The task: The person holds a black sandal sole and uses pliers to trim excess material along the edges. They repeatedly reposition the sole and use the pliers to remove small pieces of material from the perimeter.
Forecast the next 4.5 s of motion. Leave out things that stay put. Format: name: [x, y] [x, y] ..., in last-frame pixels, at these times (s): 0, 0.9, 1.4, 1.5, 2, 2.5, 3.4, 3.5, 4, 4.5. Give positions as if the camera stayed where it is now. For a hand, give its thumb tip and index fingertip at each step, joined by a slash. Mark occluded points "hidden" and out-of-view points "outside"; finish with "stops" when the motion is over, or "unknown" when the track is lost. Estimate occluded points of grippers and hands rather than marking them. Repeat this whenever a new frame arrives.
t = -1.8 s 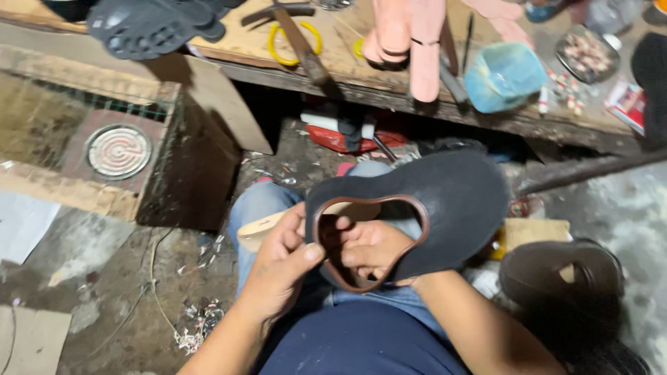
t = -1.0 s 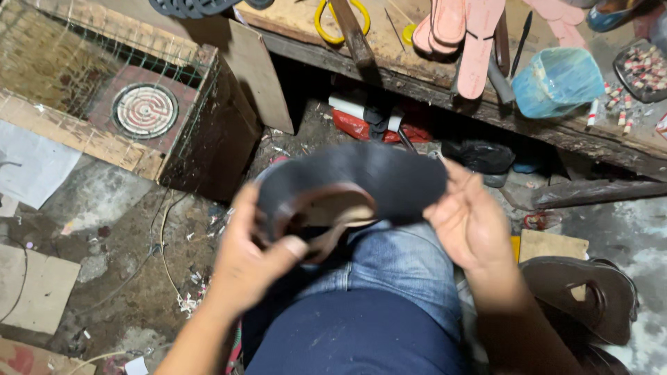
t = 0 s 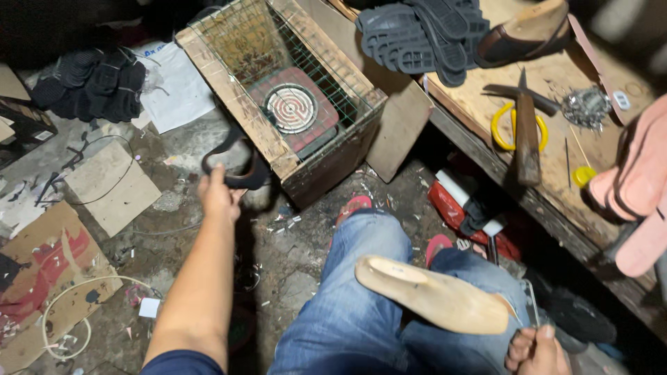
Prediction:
black leather shoe upper: [238, 158] [273, 119] [264, 105] [266, 104] [267, 104] [278, 122] [280, 108] [280, 108] [222, 145] [367, 194]
left hand: [217, 151]/[214, 157] [256, 123]/[248, 134] [246, 116]/[255, 124] [253, 116]/[257, 124] [255, 116]/[257, 123] [252, 139]/[258, 149] [260, 121]/[259, 117] [255, 118]/[257, 119] [198, 152]/[207, 171] [279, 228]/[292, 209]
right hand: [553, 318]/[527, 328] [536, 297]/[513, 315] [536, 299]/[514, 320] [535, 300]/[513, 319] [537, 307]/[516, 329] [538, 317]/[521, 333] [536, 315]/[516, 332] [536, 315]/[516, 331] [520, 320]/[518, 324] [542, 325]/[504, 297]

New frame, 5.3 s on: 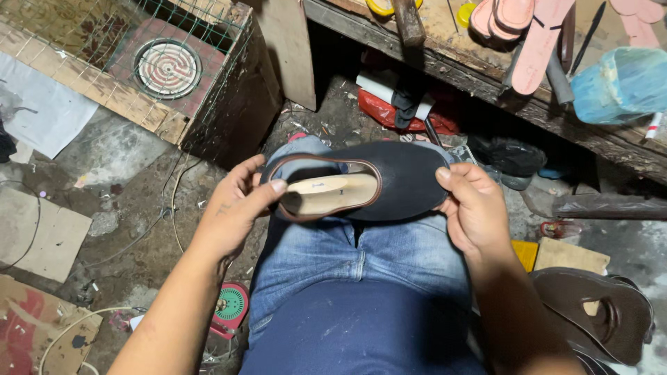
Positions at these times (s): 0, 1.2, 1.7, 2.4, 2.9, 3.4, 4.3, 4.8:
black leather shoe upper: [365, 181] [365, 194] [381, 191] [382, 194] [384, 194] [411, 210] [379, 201] [356, 190]
wooden shoe last with pink insole: [339, 193] [349, 195] [367, 192] [367, 194] [369, 195] [405, 238] [381, 234] [355, 214]
left hand: [278, 184]/[267, 158] [279, 194]/[281, 186] [288, 189]/[298, 184] [297, 189]/[301, 187] [298, 197]/[297, 188] [365, 234]/[370, 211] [390, 145]/[387, 130] [352, 122]/[348, 121]
right hand: [447, 174]/[447, 173] [435, 185]/[436, 185] [456, 181]/[458, 183] [457, 183]/[459, 184] [462, 177]/[464, 179] [454, 110]/[455, 106] [399, 93]/[396, 88] [391, 127]/[378, 126]

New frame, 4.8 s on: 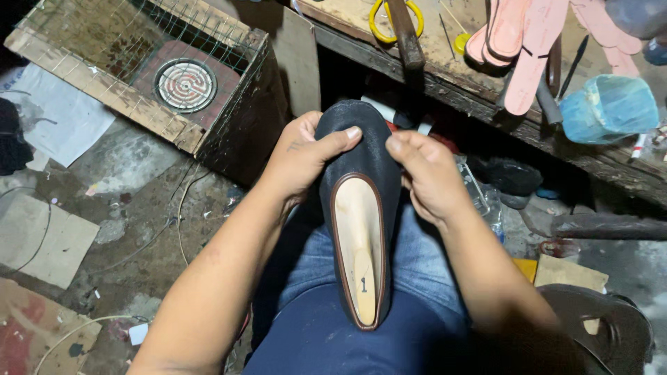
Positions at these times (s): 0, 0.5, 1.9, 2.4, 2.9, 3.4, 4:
black leather shoe upper: [359, 198] [327, 182] [319, 182] [307, 137] [358, 172] [390, 193] [387, 205]
wooden shoe last with pink insole: [357, 219] [327, 180] [322, 197] [317, 152] [362, 185] [382, 203] [379, 210]
left hand: [356, 134]/[352, 134] [298, 122]/[306, 130] [291, 123]/[293, 127] [315, 133]/[293, 119] [404, 230]/[388, 185] [391, 196]/[388, 134] [390, 192]/[390, 169]
right hand: [392, 140]/[380, 139] [383, 204]/[365, 212] [370, 216]/[365, 220] [361, 199]/[366, 148] [394, 192]/[425, 137] [400, 183]/[415, 135] [419, 157]/[410, 158]

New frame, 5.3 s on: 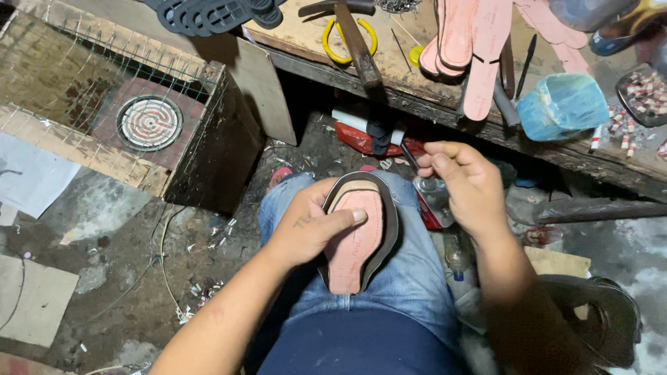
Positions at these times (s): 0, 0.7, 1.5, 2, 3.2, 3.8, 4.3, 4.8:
black leather shoe upper: [361, 229] [290, 192] [284, 190] [296, 189] [336, 234] [300, 175] [280, 161] [289, 165]
wooden shoe last with pink insole: [354, 234] [286, 195] [281, 193] [296, 190] [314, 217] [296, 186] [282, 187] [295, 190]
metal pincer pliers: [501, 102] [496, 105] [575, 39] [469, 214] [419, 257] [335, 190] [304, 175] [310, 191]
left hand: [361, 213]/[371, 188] [284, 190]/[277, 157] [282, 181]/[274, 151] [303, 198]/[293, 166] [368, 254]/[379, 214] [311, 184]/[299, 143] [263, 158]/[270, 131] [274, 166]/[280, 144]
right hand: [438, 157]/[427, 147] [499, 102]/[510, 96] [610, 61]/[630, 35] [449, 246]/[455, 183] [421, 286]/[419, 248] [341, 213]/[354, 184] [304, 191]/[314, 166] [326, 226]/[334, 198]

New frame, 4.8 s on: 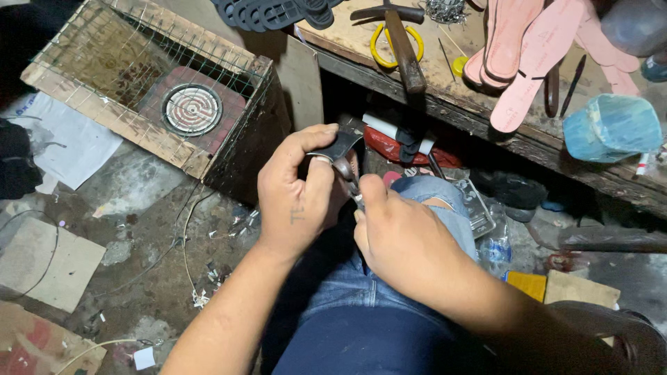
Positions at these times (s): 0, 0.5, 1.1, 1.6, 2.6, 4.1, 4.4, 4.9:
black leather shoe upper: [336, 158] [325, 177] [328, 182] [344, 184] [344, 175] [342, 181] [344, 178] [334, 173]
wooden shoe last with pink insole: [339, 182] [329, 195] [332, 199] [342, 202] [339, 189] [339, 193] [346, 191] [338, 187]
metal pincer pliers: [352, 185] [341, 204] [347, 210] [370, 210] [374, 192] [378, 237] [431, 299] [445, 313]
left hand: [321, 157]/[329, 137] [307, 184]/[302, 163] [316, 188]/[305, 158] [341, 188]/[335, 155] [344, 195]/[326, 151] [325, 153]/[313, 141] [333, 174]/[326, 148] [331, 176]/[318, 142]
right hand: [361, 222]/[372, 195] [351, 235]/[359, 208] [354, 237]/[365, 205] [367, 236]/[382, 203] [369, 223]/[385, 192] [380, 264]/[379, 222] [428, 325]/[428, 285] [403, 87]/[424, 85]

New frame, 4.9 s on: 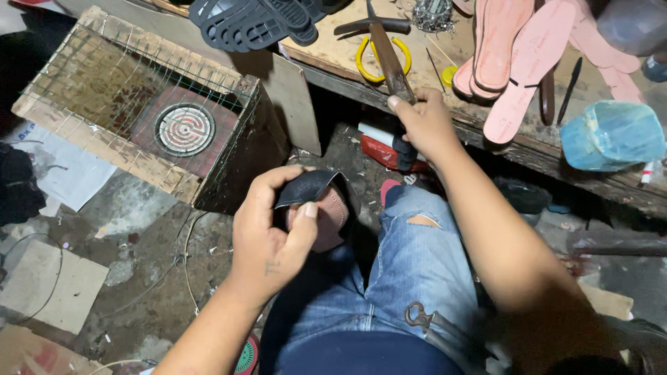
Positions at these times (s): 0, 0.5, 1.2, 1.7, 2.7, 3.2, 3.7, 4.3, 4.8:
black leather shoe upper: [316, 203] [347, 225] [375, 271] [372, 270] [376, 270] [374, 269] [382, 260] [385, 256] [387, 256]
wooden shoe last with pink insole: [321, 217] [340, 230] [369, 269] [365, 269] [369, 269] [367, 268] [381, 252] [386, 248] [386, 248]
wooden-handled hammer: [388, 60] [460, 67] [486, 244] [483, 249] [503, 224] [410, 76] [420, 105] stops
left hand: [313, 206]/[298, 171] [342, 207]/[341, 178] [403, 237]/[404, 233] [402, 238]/[404, 234] [402, 240]/[402, 234] [399, 236]/[382, 224] [400, 244]/[376, 198] [396, 254]/[376, 200] [408, 264]/[374, 193]
right hand: [392, 100]/[415, 96] [461, 149]/[451, 135] [468, 257]/[468, 273] [458, 266]/[470, 256] [480, 251]/[501, 237] [415, 111]/[425, 83] [411, 195]/[411, 192] [414, 266]/[404, 254] [413, 253]/[418, 256]

